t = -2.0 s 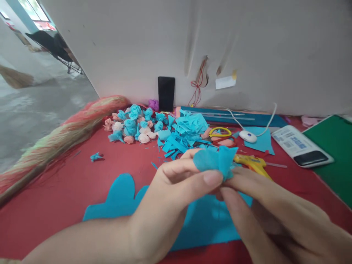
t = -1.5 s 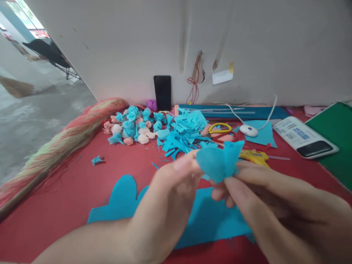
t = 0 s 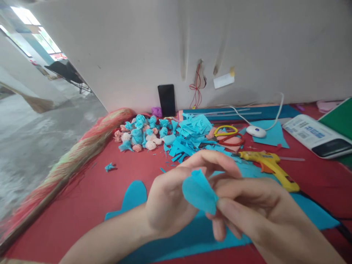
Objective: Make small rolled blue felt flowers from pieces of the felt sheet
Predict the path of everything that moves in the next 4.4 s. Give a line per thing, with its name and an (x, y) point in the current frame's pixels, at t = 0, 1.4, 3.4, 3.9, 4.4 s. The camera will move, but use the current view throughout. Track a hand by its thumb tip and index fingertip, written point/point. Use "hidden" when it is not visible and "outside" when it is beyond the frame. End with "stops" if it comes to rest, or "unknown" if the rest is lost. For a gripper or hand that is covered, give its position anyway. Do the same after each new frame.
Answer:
rolled blue felt flower on a thin stem: (200, 192) (216, 165) (243, 203) (246, 194) (248, 190)
left hand: (204, 169)/(230, 182) (230, 184)/(225, 190) (223, 195)/(240, 197) (218, 183)/(228, 190) (217, 188)/(237, 184)
right hand: (210, 199)/(213, 238) (224, 183)/(214, 191) unknown

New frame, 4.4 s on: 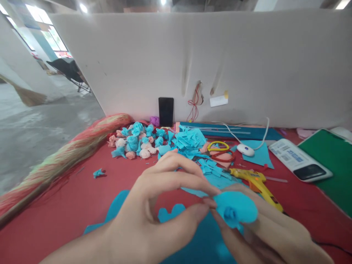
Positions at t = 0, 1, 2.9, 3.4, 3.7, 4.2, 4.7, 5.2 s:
rolled blue felt flower on a thin stem: (234, 209) (223, 215) (228, 215) (216, 184) (217, 186) (220, 189) (233, 222) (236, 233)
left hand: (207, 205)/(224, 203) (216, 233)/(218, 221) (210, 212)/(230, 215) (204, 186)/(221, 202) (212, 202)/(223, 208) (218, 212)/(226, 209) (222, 216)/(223, 216) (221, 222)/(233, 220)
right hand: (213, 207)/(204, 213) (206, 220)/(198, 227) (212, 197)/(203, 203) (203, 193)/(199, 208) (205, 201)/(205, 223) (204, 203)/(209, 230) (212, 208)/(202, 209) (205, 213)/(196, 206)

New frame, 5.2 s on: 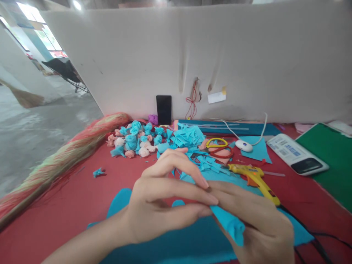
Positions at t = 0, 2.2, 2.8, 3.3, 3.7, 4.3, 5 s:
rolled blue felt flower on a thin stem: (230, 224) (195, 216) (197, 218) (195, 198) (187, 182) (204, 192) (233, 242)
left hand: (216, 214)/(227, 212) (207, 234)/(198, 218) (211, 231)/(223, 218) (201, 210)/(207, 207) (199, 197)/(194, 211) (200, 203)/(205, 220) (209, 262)/(226, 260)
right hand: (202, 207)/(191, 200) (198, 214)/(201, 240) (204, 217)/(210, 233) (204, 209)/(211, 225) (196, 212)/(192, 223) (215, 206)/(212, 202) outside

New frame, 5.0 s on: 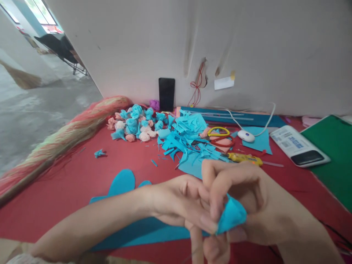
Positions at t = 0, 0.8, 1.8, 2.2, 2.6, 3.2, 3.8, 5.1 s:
rolled blue felt flower on a thin stem: (231, 215) (238, 178) (236, 167) (235, 167) (236, 166) (237, 166) (236, 167) (226, 162)
left hand: (206, 230)/(221, 231) (217, 182)/(220, 195) (218, 182)/(227, 175) (217, 181)/(227, 177) (215, 180)/(223, 178) (217, 178)/(226, 174) (217, 178)/(227, 177) (214, 169)/(216, 172)
right hand: (212, 236)/(222, 233) (221, 191)/(228, 191) (220, 172)/(222, 171) (219, 174)/(219, 172) (222, 173)/(218, 162) (219, 175)/(222, 173) (218, 175)/(219, 172) (259, 169)/(258, 168)

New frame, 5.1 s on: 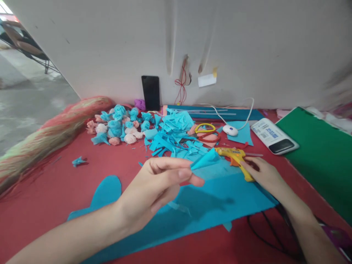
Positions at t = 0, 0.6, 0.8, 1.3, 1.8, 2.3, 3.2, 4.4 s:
rolled blue felt flower on a thin stem: (205, 159) (206, 196) (204, 216) (210, 188) (211, 173) (214, 167) (216, 208) (217, 203)
left hand: (194, 168)/(197, 170) (185, 196)/(199, 195) (183, 208)/(195, 199) (189, 192)/(205, 207) (189, 188)/(197, 179) (187, 182)/(202, 176) (200, 203)/(204, 202) (201, 203)/(201, 203)
right hand: (243, 161)/(242, 160) (237, 160)/(240, 159) (242, 158)/(242, 156) (199, 186)/(203, 195) (193, 182)/(199, 194) (194, 176)/(204, 193) (201, 189)/(192, 200) (202, 189)/(193, 189)

